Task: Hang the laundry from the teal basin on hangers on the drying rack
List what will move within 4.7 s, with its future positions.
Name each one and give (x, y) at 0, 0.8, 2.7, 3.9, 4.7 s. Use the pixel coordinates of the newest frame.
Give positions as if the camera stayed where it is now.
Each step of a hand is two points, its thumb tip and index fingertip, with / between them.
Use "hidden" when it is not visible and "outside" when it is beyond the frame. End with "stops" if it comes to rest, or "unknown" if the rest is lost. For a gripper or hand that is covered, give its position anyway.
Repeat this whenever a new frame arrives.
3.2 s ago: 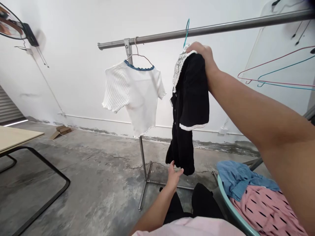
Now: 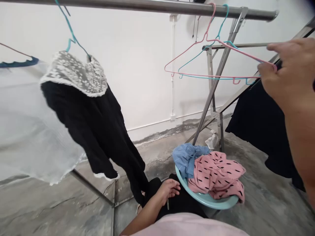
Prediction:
pink hanger: hidden (216, 79) (275, 209) (233, 160) (238, 157)
blue checked shirt: (187, 157) (187, 157) hidden (185, 159) (194, 165)

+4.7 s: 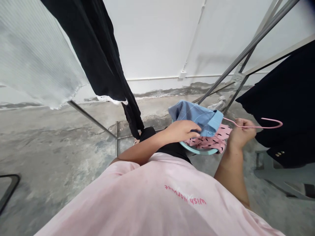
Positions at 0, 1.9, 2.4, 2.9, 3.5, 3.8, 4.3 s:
pink hanger: (234, 123) (213, 97) (193, 89) (190, 82) (198, 95) (186, 103) (186, 105)
blue checked shirt: (196, 118) (211, 101) (216, 96) (192, 100) (197, 111) (188, 115) (188, 115)
left hand: (199, 132)/(201, 129) (164, 98)/(167, 102) (152, 95)/(154, 100) (151, 94)/(154, 96) (160, 101)/(162, 103) (161, 107)/(167, 108) (163, 102)/(161, 106)
right hand: (238, 120)/(234, 120) (268, 77)/(262, 75) (285, 77)/(280, 77) (214, 110)/(213, 108) (232, 99)/(238, 103) (222, 103)/(224, 103) (222, 104)/(222, 101)

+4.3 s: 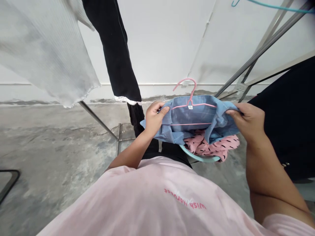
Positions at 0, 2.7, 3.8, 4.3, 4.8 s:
blue checked shirt: (193, 119) outside (197, 46) (172, 46) (155, 68)
left hand: (170, 105)/(168, 109) (194, 107)/(182, 93) (163, 115)/(161, 112) unknown

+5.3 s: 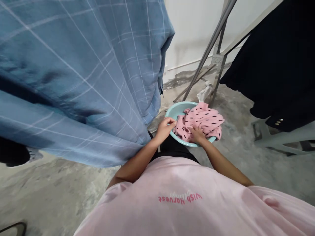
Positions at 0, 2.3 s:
left hand: (175, 122)/(176, 124) (204, 148)/(194, 119)
right hand: (190, 139)/(188, 128) (218, 111)/(213, 107)

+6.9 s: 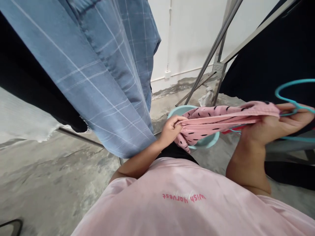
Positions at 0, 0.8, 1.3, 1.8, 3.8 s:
pink garment with black dashes: (217, 123) (215, 119) (194, 130) (188, 131) (185, 129)
teal hanger: (293, 115) (289, 141) (263, 135) (219, 123) (218, 106)
left hand: (180, 126)/(188, 121) (192, 92)/(200, 92) (182, 107)/(184, 109) (174, 118)/(175, 117) unknown
right hand: (261, 104)/(276, 107) (255, 123)/(263, 123) (220, 122)/(223, 121) (213, 116)/(217, 117) (221, 107)/(220, 106)

